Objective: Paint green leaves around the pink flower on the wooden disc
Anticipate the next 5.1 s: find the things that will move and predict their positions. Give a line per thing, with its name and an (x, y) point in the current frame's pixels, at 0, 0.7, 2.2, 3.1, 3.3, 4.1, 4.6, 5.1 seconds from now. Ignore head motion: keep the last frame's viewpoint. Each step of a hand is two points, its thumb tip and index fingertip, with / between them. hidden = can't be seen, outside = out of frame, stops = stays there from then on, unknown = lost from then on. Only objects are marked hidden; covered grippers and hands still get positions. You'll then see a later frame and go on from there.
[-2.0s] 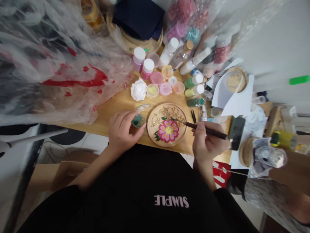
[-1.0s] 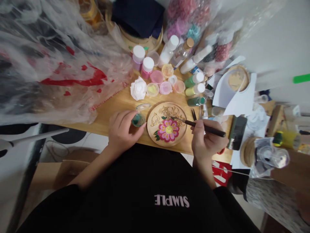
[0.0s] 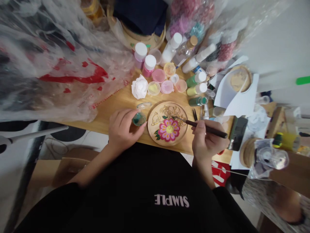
right hand: (199, 123)/(196, 125) (199, 123)/(196, 126) (203, 125)/(199, 126) (203, 125)/(198, 126) (205, 126)/(200, 127) (204, 125)/(199, 126) stops

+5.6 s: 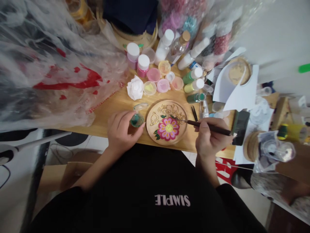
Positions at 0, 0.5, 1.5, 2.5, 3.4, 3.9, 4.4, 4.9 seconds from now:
small cup of green paint: (137, 120) (134, 119) (130, 112) (129, 112) (129, 112) (132, 114) (172, 97) (170, 104)
left hand: (142, 124)/(138, 112) (140, 123)/(138, 110) (137, 116)/(129, 104) (136, 115)/(129, 103) (137, 115)/(129, 103) (139, 117)/(132, 104) (175, 107)/(177, 87) (171, 111)/(180, 96)
right hand: (202, 122)/(198, 124) (207, 125)/(203, 126) (212, 125)/(208, 128) (208, 120)/(204, 125) (213, 120)/(206, 125) (213, 119)/(207, 121) (217, 117)/(209, 121) (216, 115)/(209, 120)

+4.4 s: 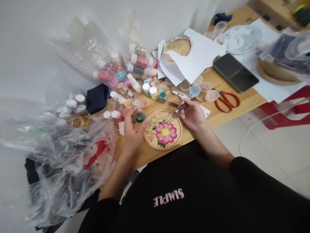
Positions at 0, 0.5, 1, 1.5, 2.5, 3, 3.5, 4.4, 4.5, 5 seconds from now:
small cup of green paint: (139, 118) (145, 121) (144, 121) (144, 122) (144, 123) stops
palette knife with dark wooden handle: (179, 109) (179, 109) (169, 112) (162, 109) (162, 109) (164, 109) (165, 109) (185, 111) (185, 111) (183, 113)
left hand: (147, 121)/(137, 110) (151, 123)/(144, 113) (151, 123)/(144, 114) (150, 123)/(143, 115) (151, 124)/(143, 116) (152, 124)/(144, 117) stops
right hand: (183, 97)/(183, 104) (182, 96)/(183, 103) (174, 100)/(172, 106) (159, 105)/(161, 108) (161, 103)/(162, 108) (163, 102)/(165, 108) (165, 103)/(165, 108) (184, 105)/(185, 109) (183, 105)/(184, 110) (180, 110)/(181, 112)

